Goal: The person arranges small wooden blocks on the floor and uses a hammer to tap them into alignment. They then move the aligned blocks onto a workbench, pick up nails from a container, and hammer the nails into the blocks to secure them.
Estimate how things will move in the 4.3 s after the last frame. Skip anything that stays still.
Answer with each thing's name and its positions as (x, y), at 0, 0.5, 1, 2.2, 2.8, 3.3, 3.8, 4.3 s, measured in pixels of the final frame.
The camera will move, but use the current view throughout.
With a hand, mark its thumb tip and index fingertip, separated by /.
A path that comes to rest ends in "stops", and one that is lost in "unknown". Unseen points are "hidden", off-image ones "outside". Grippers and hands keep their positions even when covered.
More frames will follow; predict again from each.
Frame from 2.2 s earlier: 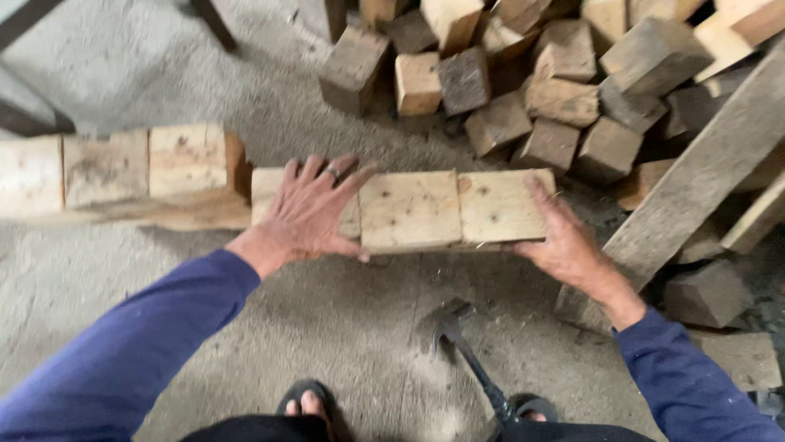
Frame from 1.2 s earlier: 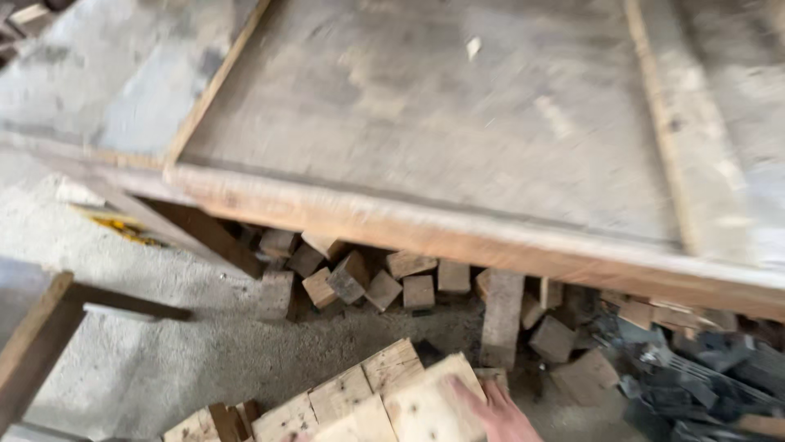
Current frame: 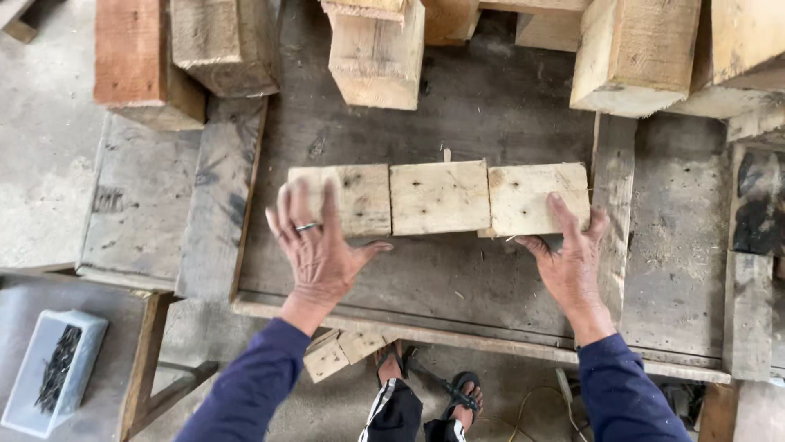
row of three wooden blocks: (439, 198) (432, 82) (416, 99) (416, 99) (416, 99) (416, 99) (416, 99) hidden
row of three wooden blocks: (358, 344) (358, 344) (358, 344) (338, 357) outside (428, 200) (416, 151) hidden
left hand: (392, 242)/(347, 173) (353, 130)/(317, 58) (371, 203)/(334, 165) (344, 376)/(327, 343) outside/(342, 386) (396, 235)/(360, 168) (386, 191)/(327, 145) (348, 359)/(325, 339)
right hand: (519, 239)/(552, 193) (492, 116)/(523, 67) (461, 217)/(486, 182) (400, 345)/(384, 315) outside/(554, 383) (519, 237)/(524, 191) (512, 171)/(503, 129) (423, 380)/(411, 370)

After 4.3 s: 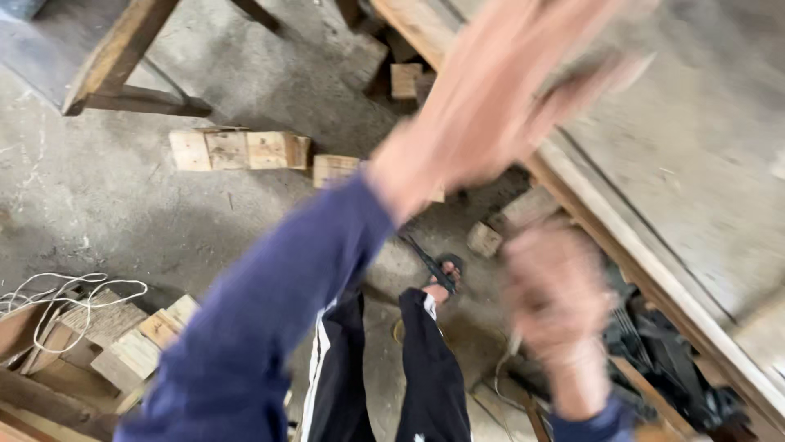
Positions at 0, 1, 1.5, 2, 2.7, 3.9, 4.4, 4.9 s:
stained wooden block: (335, 171) (328, 194) (313, 273) (685, 54) (779, 64) (594, 55) (602, 52) hidden
pale wooden block: (383, 181) (378, 200) (419, 318) (711, 159) (743, 287) outside outside hidden
yellowish wooden block: (424, 188) (423, 204) (513, 358) (757, 251) (784, 384) (777, 370) stops
left hand: (508, 162)/(507, 106) (341, 217)/(346, 177) (333, 319)/(370, 235) (594, 180)/outside (702, 349)/outside (456, 67)/outside (471, 56)/outside (420, 297)/(412, 275)
right hand: (541, 259)/(538, 238) (426, 227)/(428, 186) (493, 398)/(551, 331) (716, 301)/outside outside (527, 155)/(687, 37) (460, 238)/(535, 190) (413, 280)/(414, 272)

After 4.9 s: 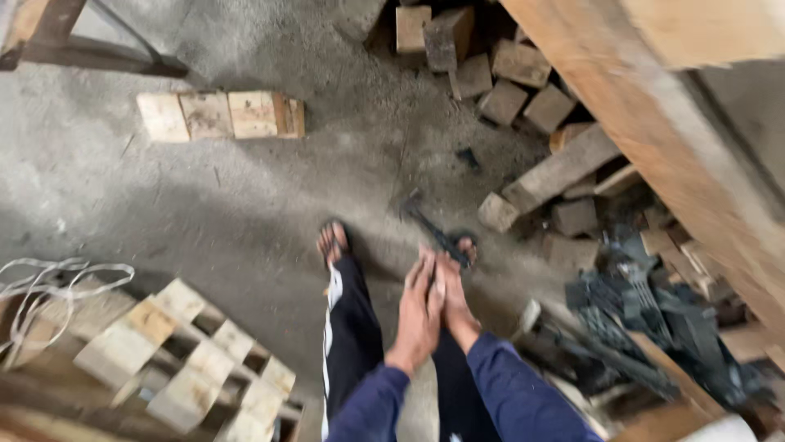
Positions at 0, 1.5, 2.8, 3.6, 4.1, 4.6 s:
black claw hammer: (434, 232) outside outside stops
left hand: (442, 283)/(430, 256) outside outside outside outside outside
right hand: (427, 260)/(427, 250) outside outside outside outside outside

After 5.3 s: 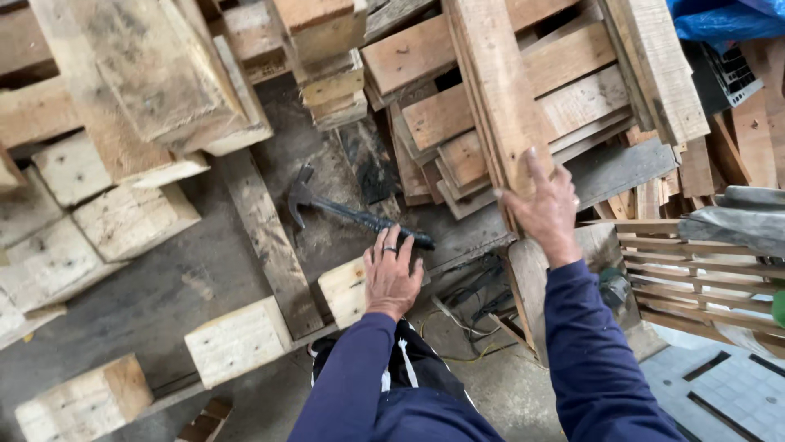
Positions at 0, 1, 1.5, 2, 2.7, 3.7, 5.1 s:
yellowish wooden block: (358, 289) hidden hidden (377, 271) (374, 263) (374, 263) (359, 274)
long knotted wooden plank: (505, 92) (248, 331) (242, 344) (257, 339) (257, 340) (255, 342) (252, 332)
stack of long planks: (481, 110) (517, 190) stops
left hand: (419, 265)/(409, 239) (258, 350)/(260, 339) (333, 344)/(300, 330) (372, 319)/(351, 272) (370, 322)/(354, 274) (371, 321)/(355, 270) (339, 336)/(329, 281)
right hand: (496, 197)/(532, 151) (392, 273)/(397, 264) (402, 282)/(397, 243) (392, 314)/(388, 250) (393, 306)/(385, 245) stops

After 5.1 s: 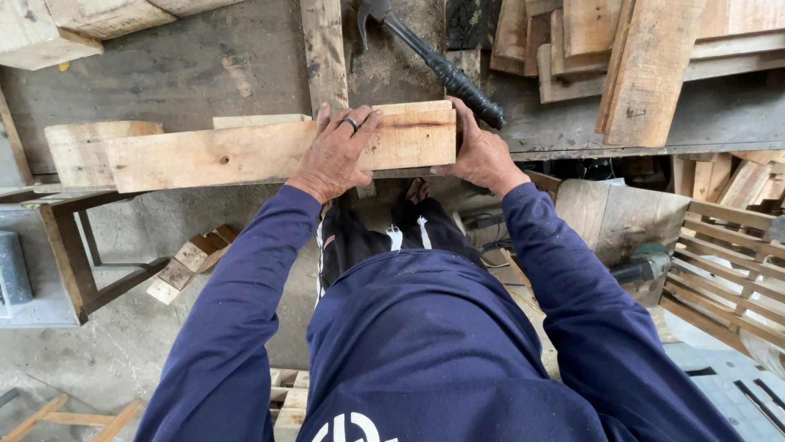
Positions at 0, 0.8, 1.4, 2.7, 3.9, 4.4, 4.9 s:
yellowish wooden block: (417, 104) (434, 99) stops
long knotted wooden plank: (280, 150) (306, 111) stops
left hand: (367, 180)/(377, 112) (359, 235)/(362, 215) (26, 332)/(42, 315) outside outside outside outside
right hand: (434, 173)/(451, 95) (373, 233)/(373, 222) (57, 322)/(48, 318) outside outside outside outside

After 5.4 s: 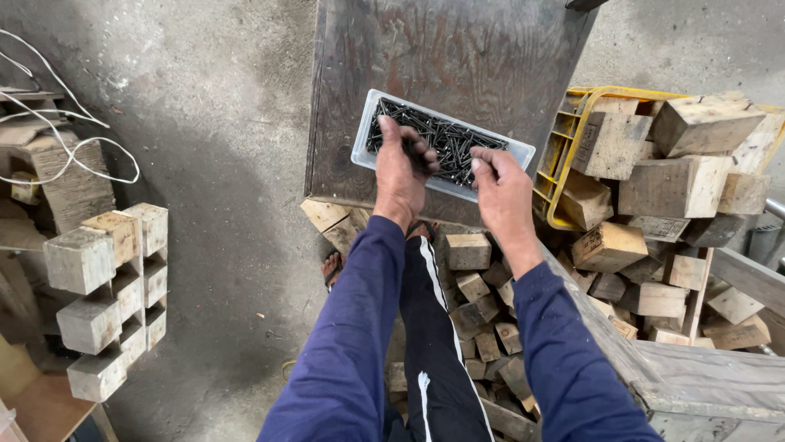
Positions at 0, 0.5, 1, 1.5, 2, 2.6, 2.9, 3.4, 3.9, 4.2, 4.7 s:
handful of dark nails: (415, 153) (404, 153) (407, 162) (404, 161) (412, 173) (440, 331) outside outside outside hidden hidden
single steel nail: hidden hidden hidden hidden hidden (462, 368) outside outside outside outside outside
left hand: (383, 120)/(411, 139) (387, 122)/(403, 120) (393, 135)/(403, 135) (381, 123)/(399, 145) (396, 136)/(411, 149) (423, 280)/(444, 309) outside outside outside outside outside
right hand: (470, 165)/(468, 155) (428, 136)/(433, 119) (444, 146)/(450, 143) (444, 147)/(443, 137) (454, 158)/(462, 153) (474, 377)/(474, 368) outside outside outside outside outside

